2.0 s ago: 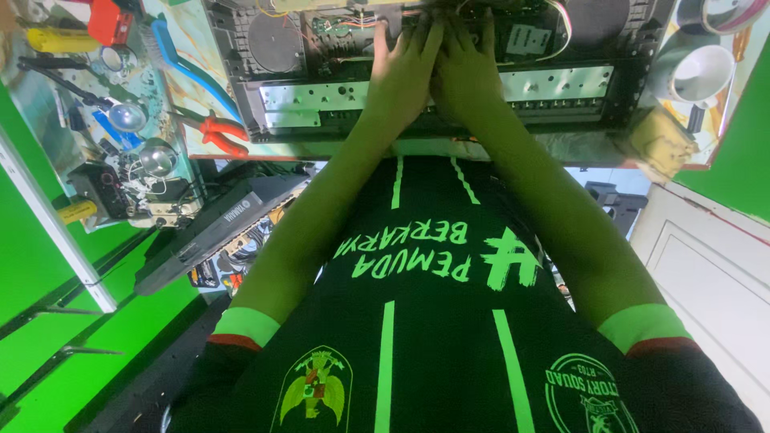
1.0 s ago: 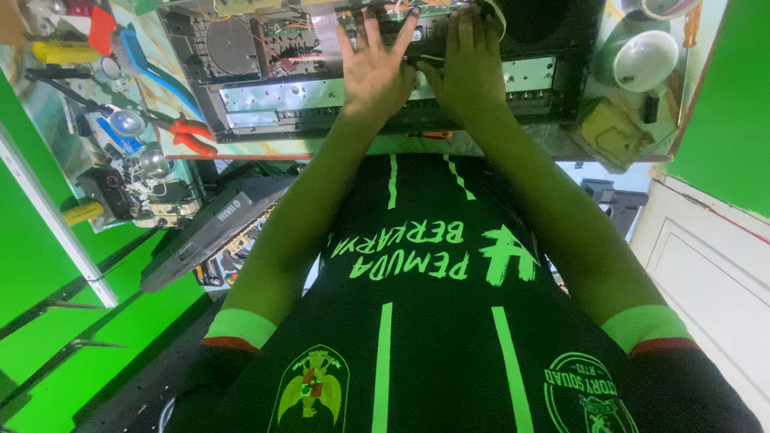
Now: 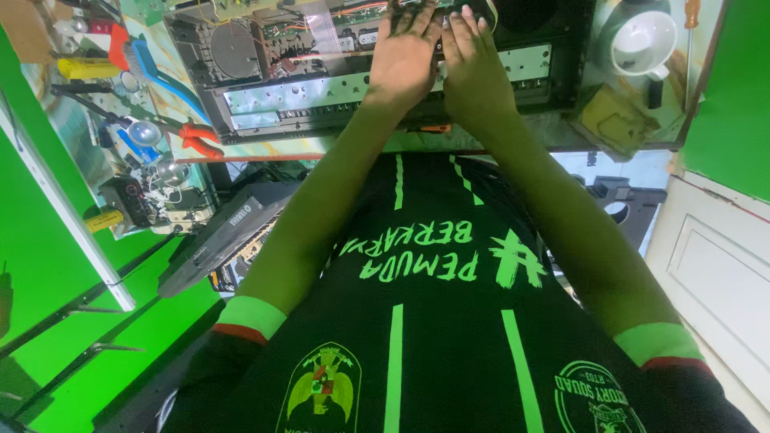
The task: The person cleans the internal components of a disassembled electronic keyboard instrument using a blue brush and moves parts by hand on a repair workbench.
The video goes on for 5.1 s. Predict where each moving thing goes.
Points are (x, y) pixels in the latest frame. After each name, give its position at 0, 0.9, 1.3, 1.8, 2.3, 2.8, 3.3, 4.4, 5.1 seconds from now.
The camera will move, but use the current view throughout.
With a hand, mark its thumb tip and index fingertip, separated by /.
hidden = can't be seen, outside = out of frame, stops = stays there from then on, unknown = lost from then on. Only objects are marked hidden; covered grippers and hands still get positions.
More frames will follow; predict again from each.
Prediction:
white mug holding small screws: (641, 43) (641, 43) (641, 43) (641, 43) (641, 43) (641, 43) (641, 43) (530, 52) (529, 50)
left hand: (430, 56)/(435, 14) (424, 33)/(419, 36) (396, 5)/(387, 16) outside/(362, 7) (339, 3)/outside (387, 6)/outside (462, 25)/outside (497, 94)/(497, 58) (513, 110)/(500, 28)
right hand: (452, 69)/(449, 27) (508, 26)/(510, 25) outside/(500, 6) (483, 24)/(486, 25) (513, 34)/(513, 35) (524, 28)/(529, 20) (563, 42)/(570, 35) (533, 83)/(551, 77) (537, 73)/(554, 87)

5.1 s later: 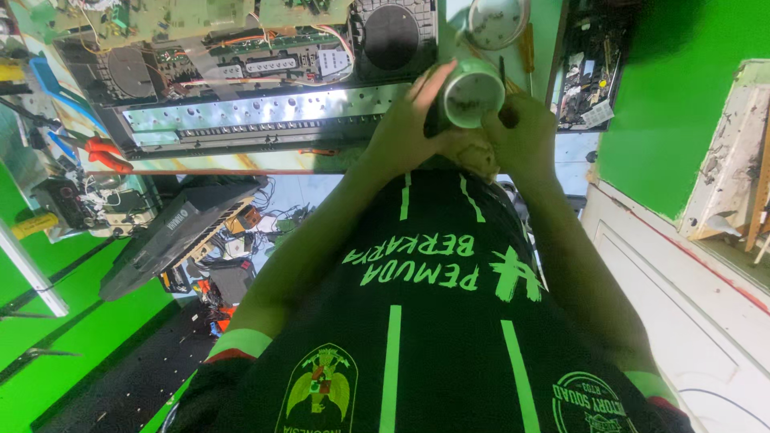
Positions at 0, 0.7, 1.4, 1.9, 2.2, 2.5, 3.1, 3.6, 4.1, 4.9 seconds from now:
white mug holding small screws: (473, 95) (415, 127) (401, 141) (398, 147) (408, 144) (411, 149) (432, 127) (403, 121) (277, 178) (277, 178)
left hand: (462, 140)/(451, 67) (443, 143)/(406, 62) (432, 154)/(405, 73) (438, 154)/(415, 74) (442, 156)/(416, 77) (433, 147)/(423, 76) (454, 132)/(440, 73) (443, 128)/(434, 66) (377, 112)/(379, 94) (340, 98)/(318, 51)
right hand: (484, 108)/(499, 120) (462, 116)/(473, 136) (452, 129)/(469, 138) (455, 125)/(470, 143) (467, 125)/(472, 132) (467, 136)/(478, 133) (469, 118)/(474, 119) (465, 109)/(479, 121) (472, 105)/(479, 97) (356, 106)/(351, 69)

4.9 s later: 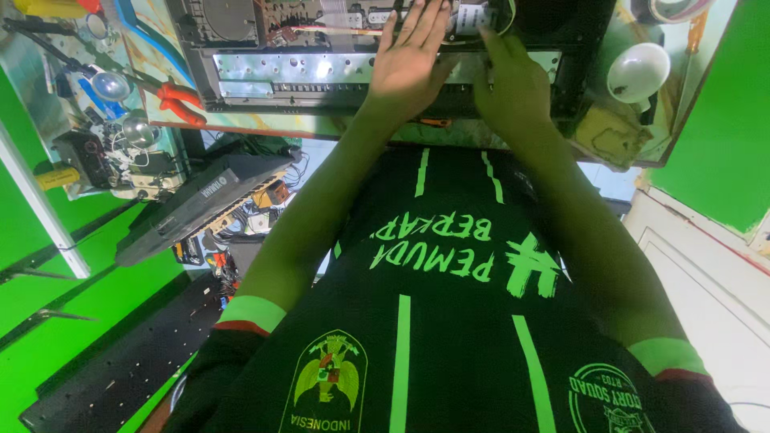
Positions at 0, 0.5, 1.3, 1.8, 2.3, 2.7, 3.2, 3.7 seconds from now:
left hand: (453, 60)/(442, 6) (449, 56)/(438, 11) (448, 59)/(441, 15) (435, 63)/(426, 17) (442, 52)/(408, 6) (439, 62)/(416, 13) (418, 61)/(412, 41) (427, 44)/(401, 6)
right hand: (476, 68)/(485, 25) (455, 58)/(477, 15) (468, 59)/(476, 43) (466, 52)/(475, 46) (487, 60)/(498, 35) (500, 53)/(511, 45) (538, 51)/(545, 54) (575, 50)/(574, 62)

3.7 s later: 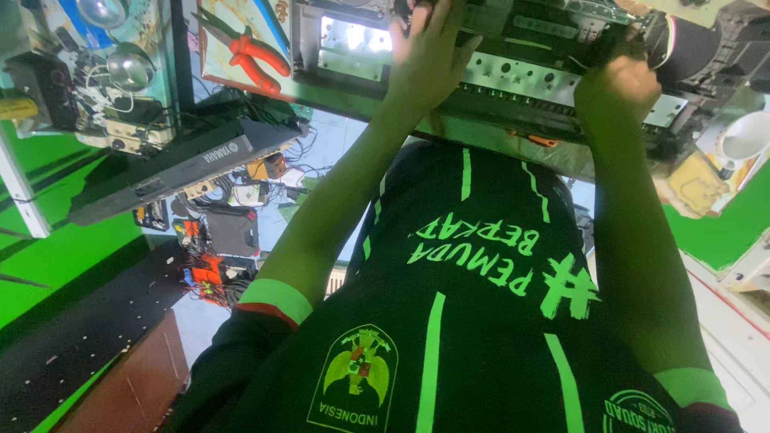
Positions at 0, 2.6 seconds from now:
left hand: (475, 39)/outside (436, 79)/(434, 20)

